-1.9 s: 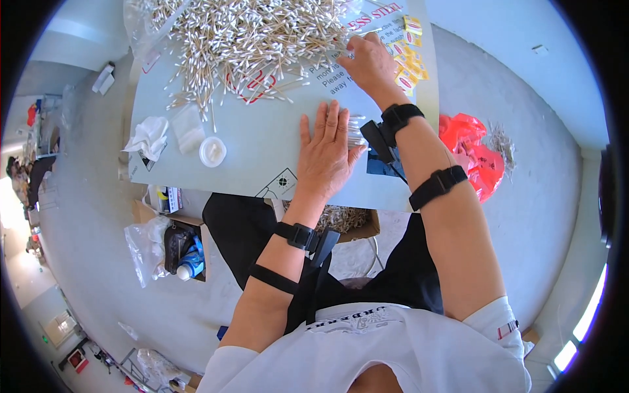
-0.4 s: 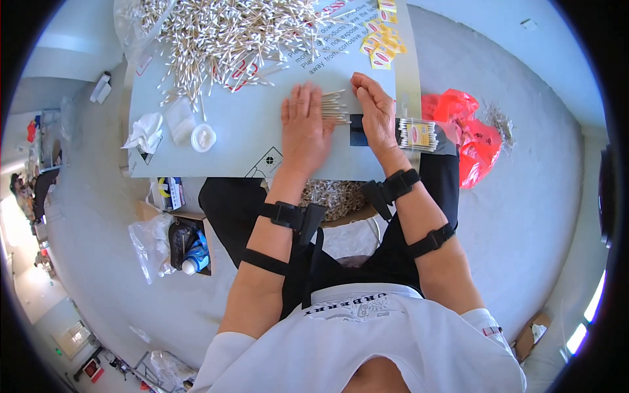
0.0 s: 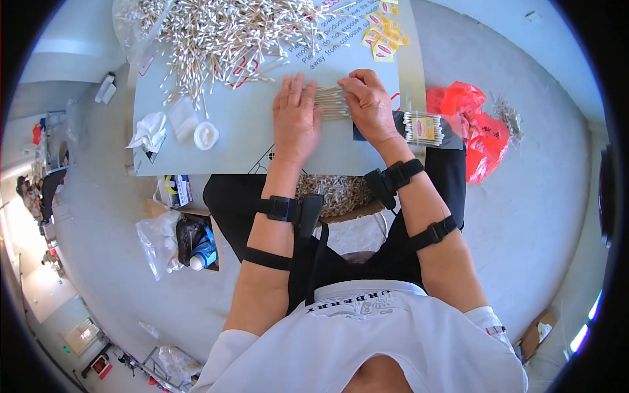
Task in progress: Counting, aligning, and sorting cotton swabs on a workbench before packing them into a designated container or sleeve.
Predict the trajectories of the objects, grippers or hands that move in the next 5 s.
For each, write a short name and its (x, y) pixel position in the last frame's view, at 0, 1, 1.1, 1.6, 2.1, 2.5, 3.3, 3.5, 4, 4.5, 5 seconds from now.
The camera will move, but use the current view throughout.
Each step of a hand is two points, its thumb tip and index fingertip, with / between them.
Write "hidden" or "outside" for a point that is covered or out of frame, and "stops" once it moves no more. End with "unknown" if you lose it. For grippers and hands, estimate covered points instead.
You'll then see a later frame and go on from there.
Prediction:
first bunch of cotton swabs: (330, 103) (331, 102) (331, 101) (331, 101) (326, 104) (326, 104) (333, 106) (330, 108) (346, 115) (357, 123) (361, 122)
single cotton swab: hidden hidden hidden hidden (358, 96) (335, 157) hidden hidden hidden hidden hidden
left hand: (315, 108)/(312, 83) (332, 110)/(315, 77) (333, 111)/(314, 78) unknown
right hand: (349, 94)/(342, 82) (349, 92)/(350, 90) (346, 92)/(347, 90) (347, 88)/(345, 86) (371, 101)/(369, 101) (356, 154)/(355, 153) (356, 173)/(360, 169) (365, 122)/(364, 119) (375, 92)/(366, 77) (368, 112)/(368, 109) (383, 101)/(380, 94)

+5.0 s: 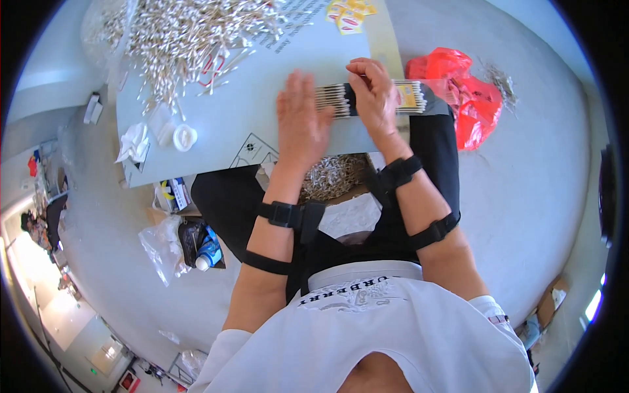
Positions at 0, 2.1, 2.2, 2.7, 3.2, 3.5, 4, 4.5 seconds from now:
first bunch of cotton swabs: (331, 100) (340, 91) (323, 101) (329, 102) (339, 99) (339, 99) (343, 100) (345, 100)
left hand: (334, 111)/(310, 76) (301, 103)/(284, 75) (306, 98)/(286, 70) (309, 84)/(291, 65) (260, 100)/(251, 84) (320, 121)/(301, 82) (353, 122)/(332, 82) (350, 121)/(334, 83)
right hand: (350, 75)/(346, 69) (332, 100)/(326, 86) (356, 97)/(355, 80) (346, 80)/(340, 68) (396, 88)/(399, 69) (367, 111)/(361, 79) (358, 112)/(349, 88) (378, 96)/(375, 74)

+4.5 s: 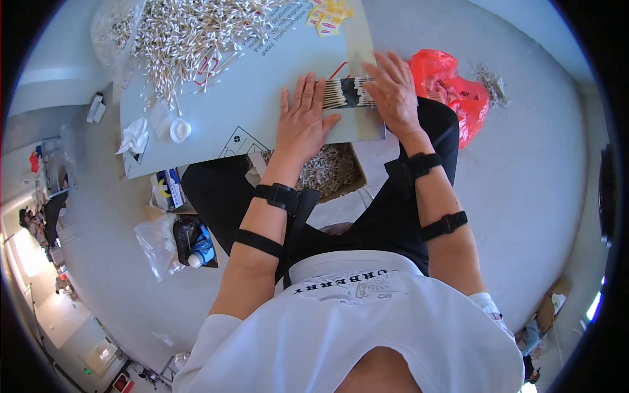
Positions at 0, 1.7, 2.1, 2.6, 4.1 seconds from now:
left hand: (335, 114)/(321, 78) (340, 77)/(330, 61) (213, 96)/(203, 83) (220, 96)/(211, 86) (206, 79)/(208, 67)
right hand: (361, 91)/(359, 70) (404, 73)/(404, 72) (326, 69)/(323, 55) (248, 59)/(244, 55) (258, 76)/(252, 67)

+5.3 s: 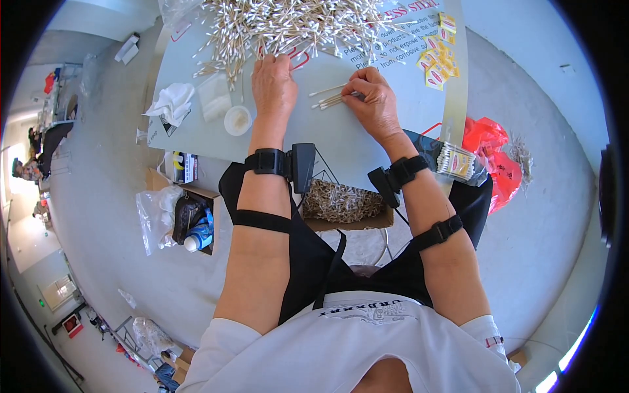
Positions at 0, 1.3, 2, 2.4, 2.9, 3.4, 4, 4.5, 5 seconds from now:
second bunch of cotton swabs: (331, 97) (368, 133) (374, 137) (374, 137) (374, 137) (374, 137) (374, 137) (378, 127) (379, 127)
left hand: (287, 69)/(288, 68) (361, 100)/(364, 94) (360, 98)/(360, 96) (362, 97)/(361, 97) (363, 98)/(363, 86) (361, 98)/(366, 78) (372, 97)/(376, 67) (364, 117)/(367, 107) (366, 118)/(367, 109)
right hand: (348, 98)/(348, 95) (382, 131)/(386, 123) (374, 60)/(382, 61) (392, 68)/(391, 67) (412, 84)/(413, 76) (392, 67)/(391, 64) (395, 77)/(394, 71) (389, 113)/(394, 108) (372, 45)/(372, 34)

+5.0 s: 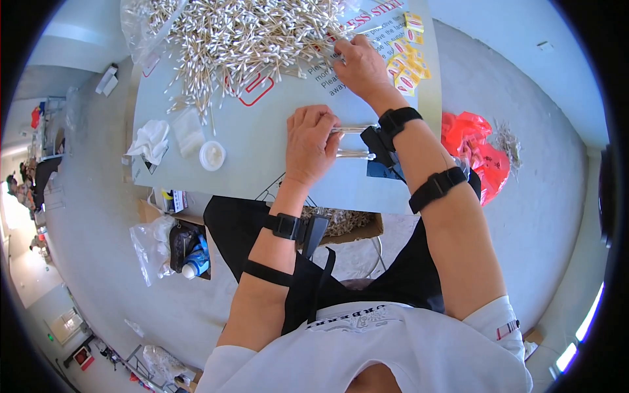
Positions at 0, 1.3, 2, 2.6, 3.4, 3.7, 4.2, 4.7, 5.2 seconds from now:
second bunch of cotton swabs: (352, 142) (354, 130) (361, 144) (359, 145) (357, 144) (358, 145) (360, 148) (376, 151) (374, 146)
left hand: (337, 135)/(337, 127) (361, 148)/(350, 104) (348, 131)/(332, 104) (365, 171)/(357, 129) (363, 174)/(358, 130) (363, 155)/(352, 112) (360, 169)/(356, 129) (361, 131)/(347, 102) (378, 156)/(366, 116)
right hand: (337, 58)/(336, 47) (384, 108)/(376, 98) (388, 128)/(383, 111) (371, 158)/(373, 149) (375, 161)/(377, 159) (385, 154)/(384, 147) (389, 148)/(388, 132) (405, 132)/(401, 114) (387, 140)/(386, 135)

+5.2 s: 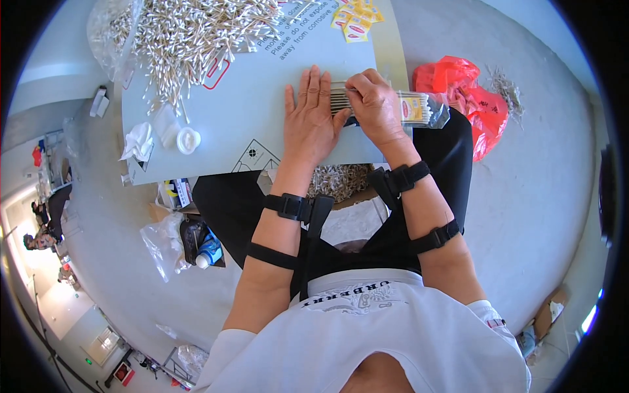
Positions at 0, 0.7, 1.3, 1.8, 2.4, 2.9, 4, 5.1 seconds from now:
second bunch of cotton swabs: (338, 99) (336, 100) (335, 103) (338, 103) (343, 103) (361, 106) (380, 105) (400, 107)
right hand: (352, 91)/(350, 87) (349, 90)/(351, 90) (360, 77)/(356, 70) (360, 82)/(358, 67) (361, 84)/(357, 67) (371, 90)/(370, 72) (403, 103)/(407, 81) (427, 89)/(410, 101)

